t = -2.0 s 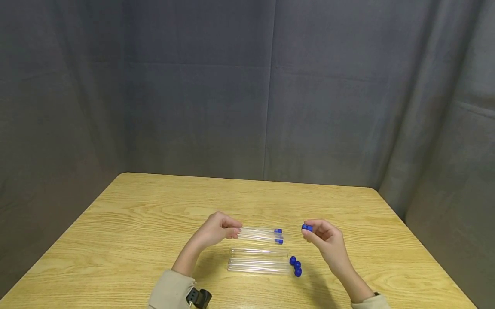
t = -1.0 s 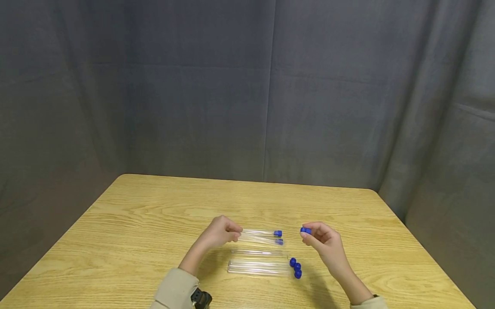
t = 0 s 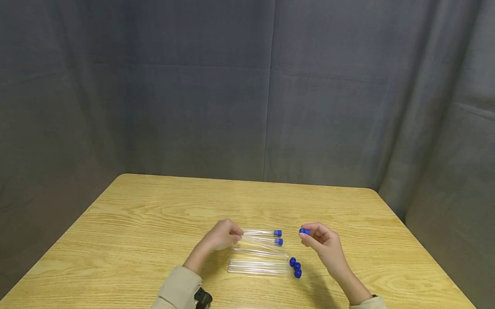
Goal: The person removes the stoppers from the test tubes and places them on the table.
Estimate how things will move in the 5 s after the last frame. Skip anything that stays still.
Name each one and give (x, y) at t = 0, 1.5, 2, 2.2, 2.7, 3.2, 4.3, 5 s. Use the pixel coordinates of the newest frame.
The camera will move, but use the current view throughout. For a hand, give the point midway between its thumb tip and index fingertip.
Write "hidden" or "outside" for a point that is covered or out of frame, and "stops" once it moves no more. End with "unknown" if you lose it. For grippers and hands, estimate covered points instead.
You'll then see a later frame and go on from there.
blue stopper: (304, 231) (304, 233) (304, 233) (304, 234) (301, 233) (299, 234) (292, 246) (292, 248)
right hand: (299, 227) (298, 229) (298, 229) (298, 230) (296, 229) (295, 230) (291, 241) (293, 230)

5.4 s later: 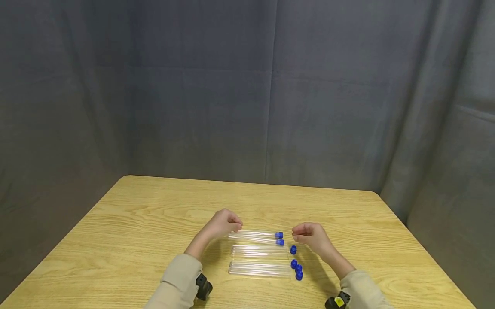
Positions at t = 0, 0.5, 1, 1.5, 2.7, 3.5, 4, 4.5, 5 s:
clear test tube: (255, 240) (255, 240) (255, 239) (255, 240) (256, 239) (259, 233) (265, 228) (269, 227) (270, 227)
blue stopper: (280, 243) (280, 243) (279, 241) (280, 243) (281, 240) (284, 236) (291, 230) (295, 228) (297, 228)
left hand: (243, 221) (241, 224) (239, 228) (237, 232) (239, 235) (242, 225) (244, 221) stops

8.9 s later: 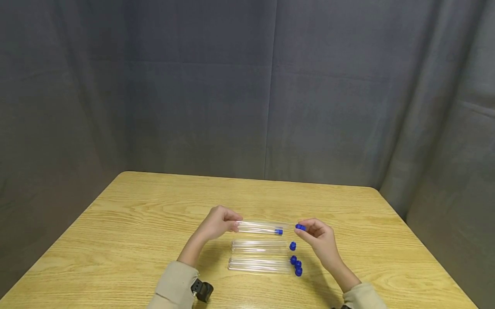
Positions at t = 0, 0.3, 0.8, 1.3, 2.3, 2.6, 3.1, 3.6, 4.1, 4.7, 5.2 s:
clear test tube: (262, 224) (262, 225) (261, 227) (259, 230) (259, 235) (259, 237) stops
left hand: (242, 217) (242, 218) (241, 219) (240, 221) (242, 224) (244, 227) (244, 230) (240, 231) (237, 232) (240, 231) (239, 227)

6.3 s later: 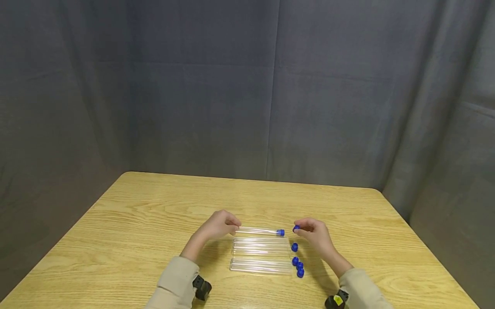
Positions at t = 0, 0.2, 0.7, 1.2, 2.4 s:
blue stopper: (297, 228) (294, 232) (292, 237) stops
left hand: (241, 222) (241, 222) (241, 223) (241, 223) (248, 209)
right hand: (293, 223) (292, 227) (291, 231) (291, 234) (294, 215)

